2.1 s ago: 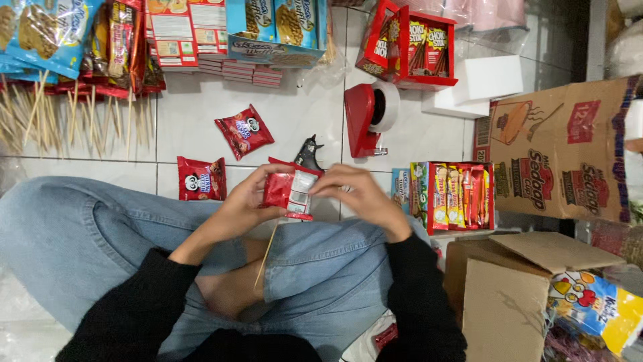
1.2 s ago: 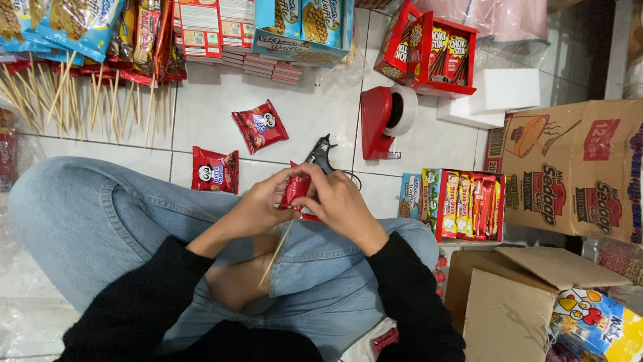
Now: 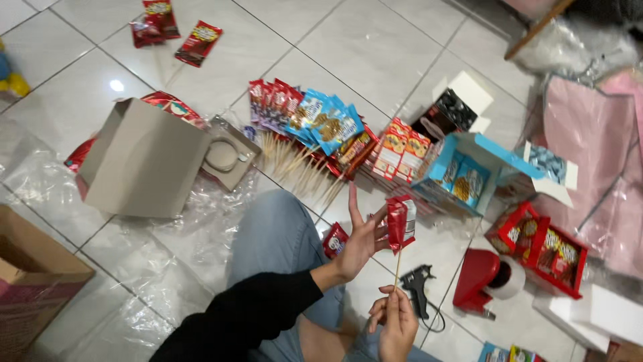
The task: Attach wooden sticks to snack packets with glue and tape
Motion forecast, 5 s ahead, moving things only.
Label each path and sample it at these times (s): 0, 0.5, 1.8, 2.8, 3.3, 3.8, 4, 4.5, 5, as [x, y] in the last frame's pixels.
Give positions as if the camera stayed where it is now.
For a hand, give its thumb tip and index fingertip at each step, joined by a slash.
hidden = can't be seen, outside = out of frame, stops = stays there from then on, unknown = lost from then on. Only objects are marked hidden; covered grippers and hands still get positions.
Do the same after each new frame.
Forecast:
red snack packet on a wooden stick: [400, 222] [289, 118] hidden hidden hidden hidden hidden hidden hidden
red snack packet: [381, 231] [381, 231] [377, 228] [395, 274] [390, 277] [393, 275] [400, 266] [402, 268] [394, 263]
left hand: [375, 221]/[358, 186] [290, 140]/[291, 127] [287, 84]/[285, 87] [403, 293]/[411, 257] [400, 289]/[407, 271] [402, 271]/[410, 262] [409, 263]/[416, 250] [411, 265]/[411, 266] [407, 263]/[405, 257]
right hand: [394, 294]/[380, 290] [311, 260]/[291, 253] [368, 233]/[392, 219] [405, 285]/[417, 268] [404, 276]/[407, 274] [411, 272]/[415, 271] [403, 278]/[419, 270] [412, 278]/[421, 274] [417, 273]/[416, 273]

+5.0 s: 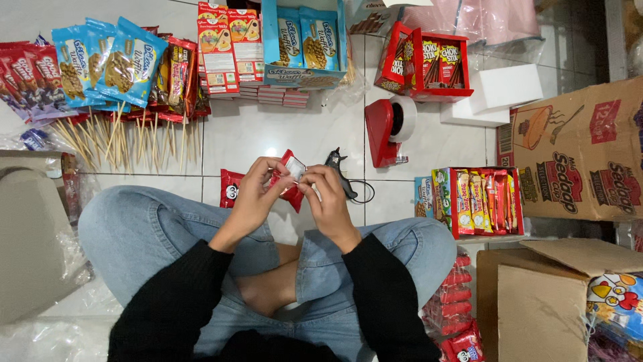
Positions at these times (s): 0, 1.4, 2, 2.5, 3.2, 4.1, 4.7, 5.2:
red snack packet: [290, 179] [296, 180] [296, 184] [292, 187] [295, 191] [275, 162] [269, 151] [265, 145]
left hand: [289, 179]/[286, 174] [286, 183]/[287, 183] [293, 182]/[292, 183] [287, 181]/[288, 184] [290, 181]/[282, 184] [282, 164]/[264, 148] [272, 155]/[239, 138] [273, 162]/[261, 130]
right hand: [301, 183]/[301, 183] [309, 191]/[308, 182] [310, 189]/[308, 184] [313, 181]/[312, 182] [311, 180]/[316, 187] [340, 122]/[338, 120] [354, 90]/[355, 89] [373, 157]/[377, 166]

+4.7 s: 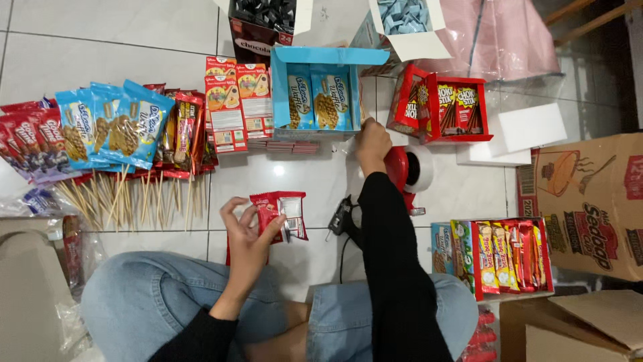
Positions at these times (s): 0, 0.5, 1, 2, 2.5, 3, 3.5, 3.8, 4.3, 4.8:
red snack packet: [279, 215] [275, 212] [273, 227] [287, 230] [289, 231] [292, 234] [291, 233] [289, 232] [262, 211] [263, 214]
wooden stick: hidden [389, 207] [304, 285] [294, 271] [296, 274] [299, 276] [298, 277] [298, 273] [288, 246] [289, 251]
black hot glue gun: [346, 220] [346, 220] [346, 220] [344, 219] [368, 198] [338, 241] [334, 236] [340, 232] [316, 234] [323, 231]
left hand: [282, 220]/[247, 202] [283, 230]/[270, 195] [284, 243]/[261, 200] [297, 248]/[279, 206] [303, 252]/[288, 209] [305, 253]/[293, 211] [302, 250]/[290, 209] [301, 251]/[284, 207] [288, 232]/[246, 191] [289, 237]/[252, 191]
right hand: [366, 132]/[367, 131] [392, 227]/[396, 234] [323, 327]/[318, 332] [353, 248]/[363, 225] [364, 230]/[373, 223] [340, 265]/[355, 278] [337, 261]/[351, 271] [329, 259]/[338, 263] [291, 266]/[302, 241] [310, 250]/[314, 242]

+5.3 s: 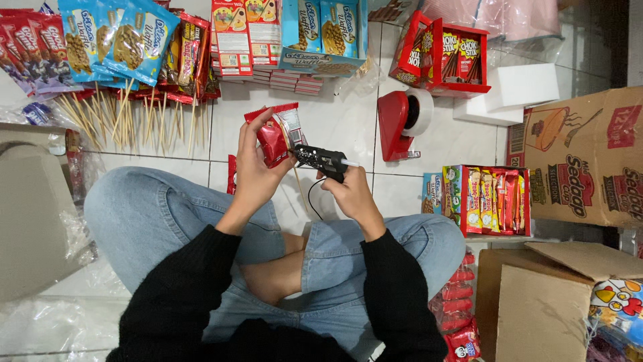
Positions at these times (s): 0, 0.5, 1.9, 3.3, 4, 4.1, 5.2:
black hot glue gun: [323, 161] [323, 161] [338, 169] stops
left hand: [294, 159]/[269, 110] [294, 160]/[268, 111] [293, 156]/[260, 107] [270, 137]/[239, 108] [268, 141]/[254, 119] [273, 140]/[255, 118] [285, 149]/[258, 122]
right hand: [319, 179]/[329, 189] [323, 180]/[329, 189] [305, 182]/[296, 175] [297, 180]/[288, 176] [296, 182]/[288, 178] [296, 182]/[287, 178] [292, 185]/[286, 173]

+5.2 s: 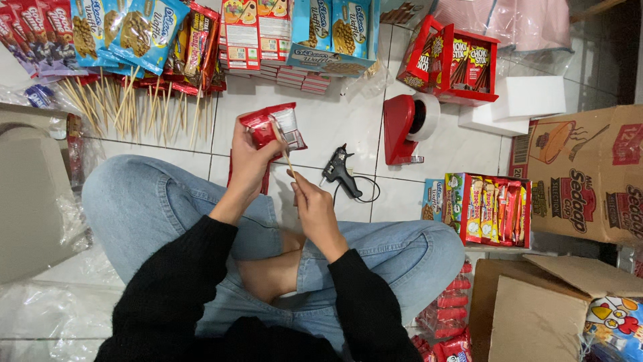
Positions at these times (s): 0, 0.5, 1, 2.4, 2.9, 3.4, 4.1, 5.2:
red snack packet: [274, 130] [282, 131] [299, 148] [302, 149] [300, 147] [293, 141] [286, 141] [291, 144]
wooden stick: [291, 169] [295, 170] [298, 184] [296, 190] hidden hidden [297, 164] [297, 167]
left hand: [289, 148]/[263, 119] [297, 159]/[273, 124] [305, 175]/[295, 129] [304, 171]/[302, 131] [296, 175]/[302, 134] [287, 156]/[290, 138] [286, 139]/[278, 136] [292, 143]/[285, 135]
right hand: [294, 184]/[288, 172] [297, 184]/[287, 175] [310, 144]/[316, 135] [307, 155]/[313, 150] [306, 155]/[309, 147] [301, 163]/[293, 149] [295, 168]/[304, 159] [296, 169]/[304, 161]

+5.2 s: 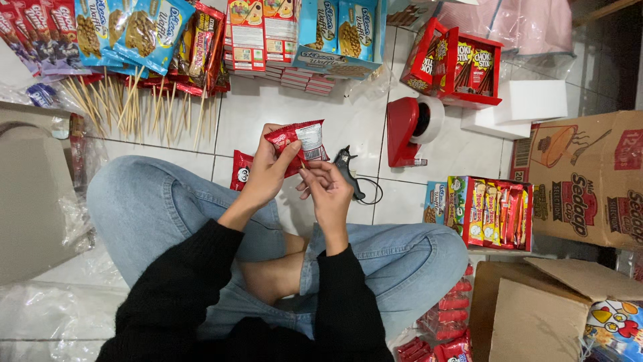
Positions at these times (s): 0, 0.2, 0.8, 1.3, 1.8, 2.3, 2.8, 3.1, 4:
red snack packet: [297, 146] [295, 146] [286, 142] [318, 159] [320, 163] [323, 167] [321, 164] [324, 166] [332, 192]
wooden stick: [303, 169] [303, 170] [306, 184] [310, 197] [310, 200] [312, 203] [309, 201] [309, 208] [303, 233]
red tape dispenser: [412, 130] [412, 130] [412, 130] [412, 130] [412, 130] [414, 113] [409, 111] [409, 112] [417, 110]
piece of clear tape: hidden hidden hidden hidden hidden hidden [397, 151] [395, 154] [337, 183]
left hand: [299, 145]/[292, 137] [297, 144]/[290, 135] [291, 155]/[279, 133] [318, 169]/[315, 143] [321, 174]/[319, 149] [324, 175]/[323, 151] [322, 173]/[319, 147] [324, 174]/[321, 149] [330, 201]/[332, 177]
right hand: [302, 171]/[309, 163] [302, 169]/[307, 165] [299, 174]/[294, 164] [426, 157]/[433, 152] [419, 154]/[418, 157] [414, 134]/[410, 138] [403, 146]/[398, 151] [398, 154]/[396, 155] [337, 183]/[333, 179]

